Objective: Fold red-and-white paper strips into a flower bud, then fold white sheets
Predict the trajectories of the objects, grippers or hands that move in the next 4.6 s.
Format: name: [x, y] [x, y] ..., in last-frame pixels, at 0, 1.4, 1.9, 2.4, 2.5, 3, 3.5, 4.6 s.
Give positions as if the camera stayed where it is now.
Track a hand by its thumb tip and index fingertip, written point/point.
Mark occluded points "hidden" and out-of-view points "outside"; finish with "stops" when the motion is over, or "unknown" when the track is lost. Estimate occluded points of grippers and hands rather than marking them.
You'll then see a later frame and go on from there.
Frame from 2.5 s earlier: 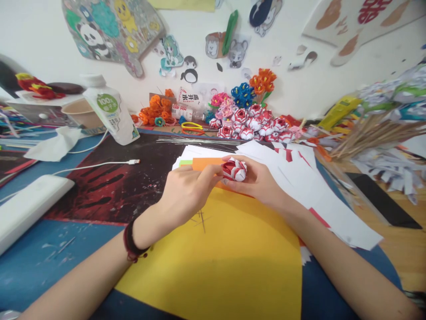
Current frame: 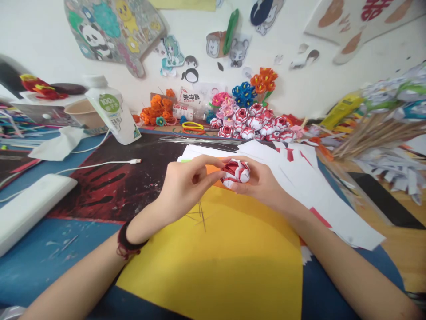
red-and-white paper flower bud: [236, 172] [235, 173] [234, 167] [230, 128] [231, 127] [229, 141] [226, 143] [225, 149]
left hand: [223, 172]/[221, 168] [227, 174]/[221, 176] [223, 169]/[221, 173] [224, 133]/[223, 134] [222, 134]/[223, 131] [222, 146]/[222, 143] [221, 151]/[219, 149] [216, 154]/[212, 156]
right hand: [227, 187]/[224, 162] [225, 186]/[224, 163] [226, 179]/[224, 157] [237, 126]/[232, 125] [237, 124]/[229, 126] [236, 134]/[224, 145] [232, 137]/[226, 147] [221, 151]/[217, 151]

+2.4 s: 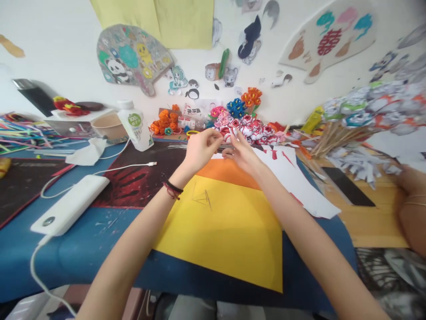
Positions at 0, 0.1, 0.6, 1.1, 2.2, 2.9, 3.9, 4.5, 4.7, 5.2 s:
red-and-white paper flower bud: [227, 136] [227, 135] [226, 145] [224, 146] stops
left hand: [222, 139]/[222, 140] [221, 140]/[222, 138] [221, 149]/[221, 146] [221, 152]/[219, 151] [217, 155]/[214, 156] [223, 149]/[219, 155] [222, 149]/[220, 155] [221, 153]/[220, 156] [219, 155]/[218, 159] [220, 150]/[219, 153]
right hand: [231, 134]/[228, 133] [231, 133]/[226, 134] [231, 139]/[222, 148] [229, 142]/[224, 149] [221, 152]/[218, 153] [223, 149]/[219, 152] stops

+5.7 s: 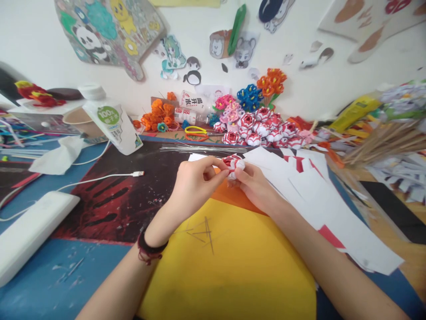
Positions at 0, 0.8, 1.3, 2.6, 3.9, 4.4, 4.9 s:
right hand: [235, 168]/[228, 169] [230, 171]/[227, 169] [235, 167]/[229, 166] [235, 168]/[228, 167] [235, 169]/[225, 159] [240, 164]/[226, 159] [239, 165]/[222, 161]

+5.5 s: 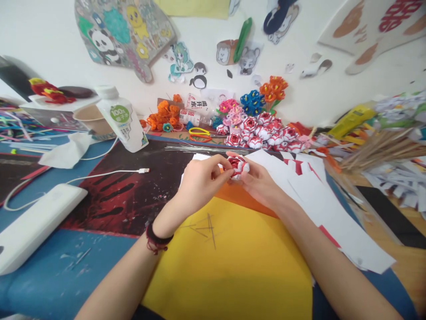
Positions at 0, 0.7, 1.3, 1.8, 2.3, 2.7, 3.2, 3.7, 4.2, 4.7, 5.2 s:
right hand: [240, 172]/[229, 155] [236, 178]/[231, 156] [233, 178]/[231, 156] [228, 181]/[226, 160] [228, 179]/[227, 157] [231, 174]/[230, 155] [231, 175]/[230, 155] [232, 175]/[230, 154] [233, 178]/[230, 155] stops

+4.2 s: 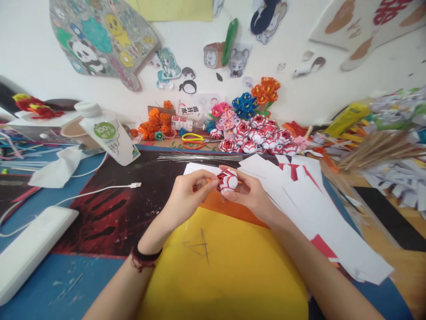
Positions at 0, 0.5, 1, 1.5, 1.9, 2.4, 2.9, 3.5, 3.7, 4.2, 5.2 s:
left hand: [219, 182]/[219, 185] [218, 184]/[218, 185] [221, 186]/[222, 190] [219, 187]/[220, 190] [216, 179]/[215, 181] [217, 182]/[216, 185] [219, 185]/[219, 187] [218, 188]/[220, 189] [212, 187]/[215, 190] [218, 183]/[217, 185] [223, 184]/[222, 187]
right hand: [224, 195]/[221, 168] [224, 196]/[221, 168] [226, 196]/[221, 168] [223, 196]/[219, 170] [231, 186]/[230, 169] [229, 188]/[227, 167] [227, 196]/[232, 169] [224, 196]/[231, 170] [222, 198]/[227, 170] [227, 191]/[229, 167] [229, 190]/[230, 167]

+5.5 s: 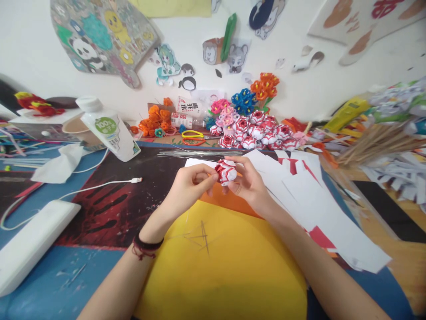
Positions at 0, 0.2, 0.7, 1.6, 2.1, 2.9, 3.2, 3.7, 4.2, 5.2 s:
right hand: [228, 183]/[227, 160] [227, 184]/[227, 162] [226, 184]/[225, 162] [238, 169]/[224, 166] [235, 172]/[227, 165] [228, 175]/[228, 168] [224, 179]/[228, 175] [227, 181]/[230, 172] [224, 182]/[226, 173] [229, 183]/[227, 167]

